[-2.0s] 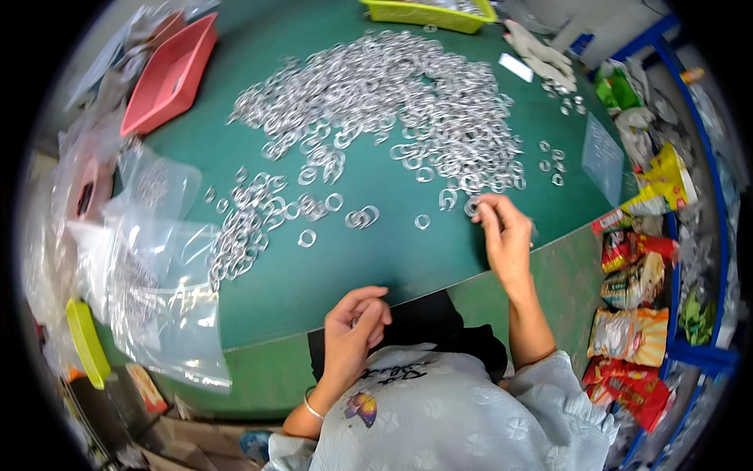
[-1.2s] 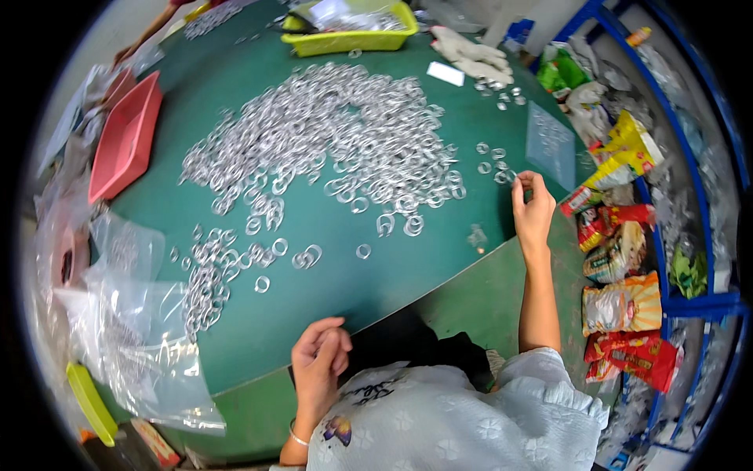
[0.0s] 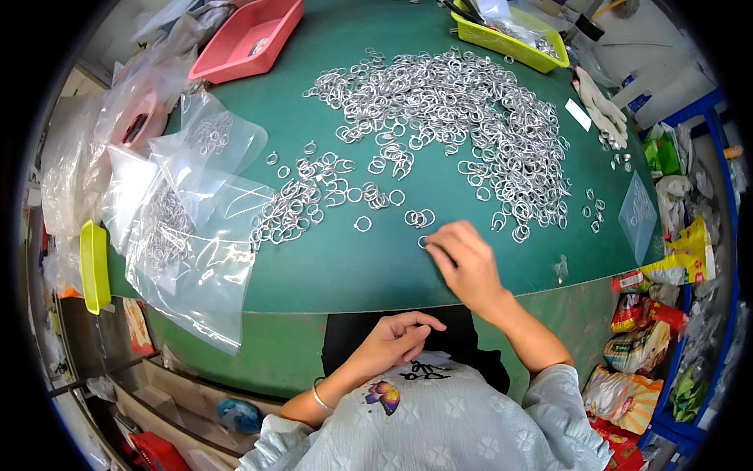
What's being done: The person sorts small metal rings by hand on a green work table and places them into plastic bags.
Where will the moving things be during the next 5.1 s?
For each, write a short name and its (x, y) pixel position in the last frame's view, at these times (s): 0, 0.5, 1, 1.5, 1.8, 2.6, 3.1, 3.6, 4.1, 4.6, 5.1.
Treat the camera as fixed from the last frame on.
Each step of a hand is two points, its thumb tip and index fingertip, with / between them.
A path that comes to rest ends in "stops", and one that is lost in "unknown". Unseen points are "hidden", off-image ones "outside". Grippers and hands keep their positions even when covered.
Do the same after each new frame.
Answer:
handful of silver rings: hidden hidden hidden (387, 338) (385, 332) hidden hidden (325, 280) (350, 286) hidden hidden
silver ring: (424, 243) (424, 241) (424, 241) (426, 272) (417, 291) hidden hidden hidden hidden hidden hidden
small cluster of silver rings: (414, 219) (450, 215) (454, 215) (454, 215) (454, 215) hidden hidden hidden hidden hidden hidden
left hand: (427, 328)/(443, 330) (421, 329)/(437, 335) (416, 325)/(431, 328) (374, 299)/(421, 295) (366, 294)/(412, 283) (377, 305)/(393, 302) (337, 266)/(351, 253) (335, 257)/(346, 243) (363, 261)/(368, 248) (374, 264)/(369, 250) (367, 263)/(365, 250)
right hand: (440, 246)/(438, 234) (448, 222)/(450, 209) (434, 244)/(435, 228) (434, 271)/(429, 276) (421, 292)/(416, 296) (410, 212)/(406, 188) (377, 213)/(370, 178) (368, 153)/(364, 118) (372, 201)/(355, 172) (438, 153)/(437, 135) (397, 210)/(385, 188)

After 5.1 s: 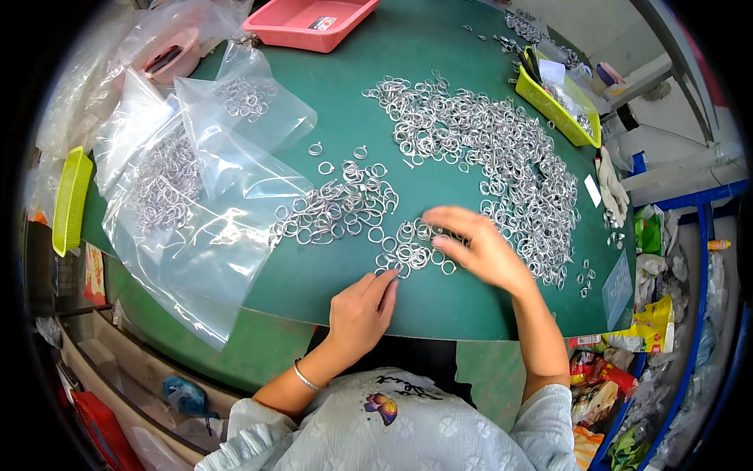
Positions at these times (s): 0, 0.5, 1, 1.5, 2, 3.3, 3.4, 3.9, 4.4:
left hand: (393, 285)/(396, 272) (397, 287)/(402, 270) (398, 287)/(402, 272) (415, 278)/(423, 257) (393, 248)/(390, 232) (391, 283)/(395, 273) stops
right hand: (438, 242)/(430, 216) (433, 207)/(431, 178) (456, 225)/(460, 219) (477, 240)/(477, 240) (488, 228)/(487, 224) (437, 227)/(442, 216) (435, 229)/(441, 218) (442, 225)/(442, 220) (418, 238)/(418, 230)

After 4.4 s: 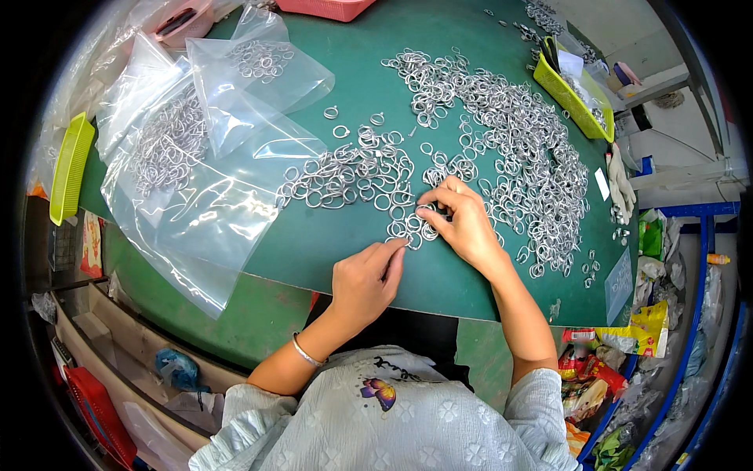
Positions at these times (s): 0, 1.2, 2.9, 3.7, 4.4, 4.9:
small bunch of silver rings: hidden (478, 201) (504, 232) (521, 231) (494, 239) (468, 236)
right hand: (426, 210)/(426, 202) (478, 200)/(475, 188) (487, 221)/(488, 211) (503, 219)/(499, 218) (472, 233)/(467, 225) (454, 234)/(453, 226)

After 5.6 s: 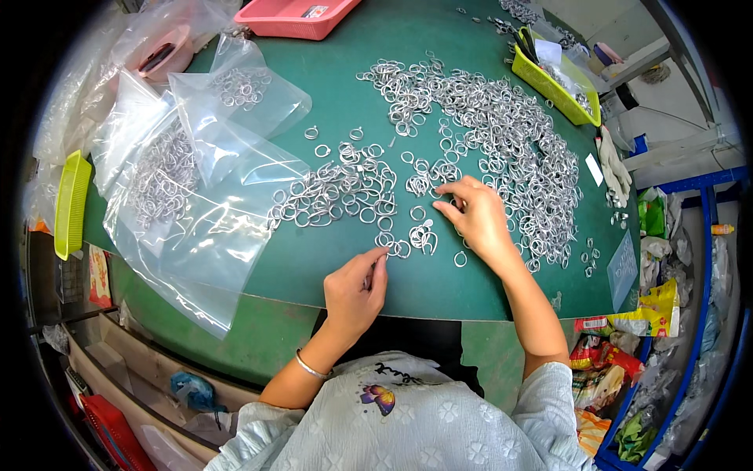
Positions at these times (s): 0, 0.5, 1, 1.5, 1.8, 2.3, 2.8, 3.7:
handful of silver rings: (368, 280) (369, 282) (370, 283) (371, 281) (342, 267) (352, 276) (265, 162) (243, 99)
small bunch of silver rings: (458, 203) (469, 176) (454, 138) (437, 167) (425, 187) (466, 273) (474, 267) (470, 262)
left hand: (381, 261)/(384, 251) (382, 262)/(385, 251) (381, 261)/(385, 251) (381, 261)/(384, 250) (358, 244)/(371, 233) (345, 240)/(361, 232) (265, 142)/(263, 144) (221, 83)/(229, 79)
right hand: (441, 207)/(444, 198) (475, 152)/(465, 160) (429, 138)/(430, 142) (417, 161)/(422, 157) (406, 193)/(404, 192) (458, 241)/(440, 248) (476, 250)/(468, 250) (474, 252)/(468, 250)

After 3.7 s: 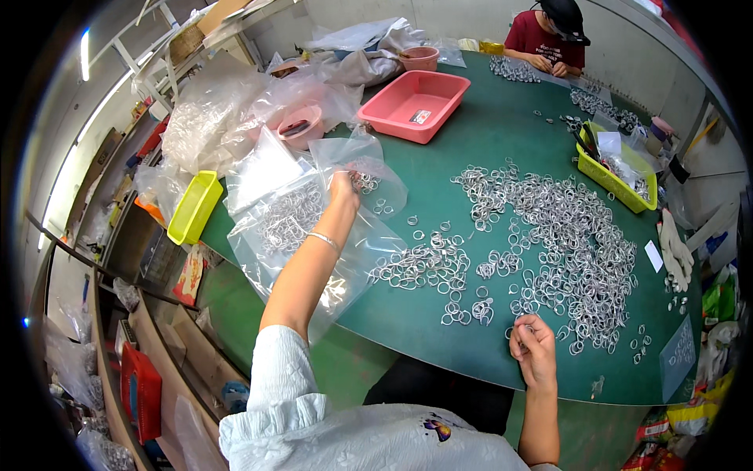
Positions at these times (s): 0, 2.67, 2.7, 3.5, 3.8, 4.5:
left hand: (346, 165)/(352, 163) (371, 183)/(365, 183) (370, 179)/(366, 180) (363, 175)/(357, 172) (359, 174)/(350, 175) (370, 201)/(370, 202)

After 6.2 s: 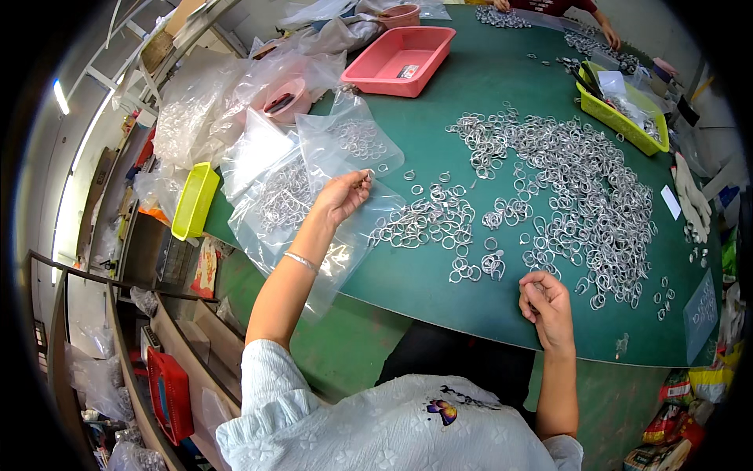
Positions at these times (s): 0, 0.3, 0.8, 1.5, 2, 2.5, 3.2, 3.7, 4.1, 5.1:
small bluish zip bag: (700, 313) (700, 313) (700, 313) (700, 313) (700, 313) (700, 313) (700, 313) (704, 316) (702, 307) (708, 333)
small bunch of silver rings: (536, 290) (536, 291) (536, 290) (535, 317) (534, 313) (550, 315) hidden hidden hidden hidden
silver ring: (368, 174) (394, 191) (454, 234) (502, 317) hidden hidden hidden hidden hidden hidden
left hand: (365, 171)/(369, 175) (359, 164)/(362, 162) (437, 233)/(459, 214) (497, 311)/(517, 289) (399, 221)/(403, 205) (339, 144)/(334, 128) (342, 148)/(345, 148) (338, 160)/(339, 158) (341, 165)/(341, 159) (535, 350)/(574, 315)

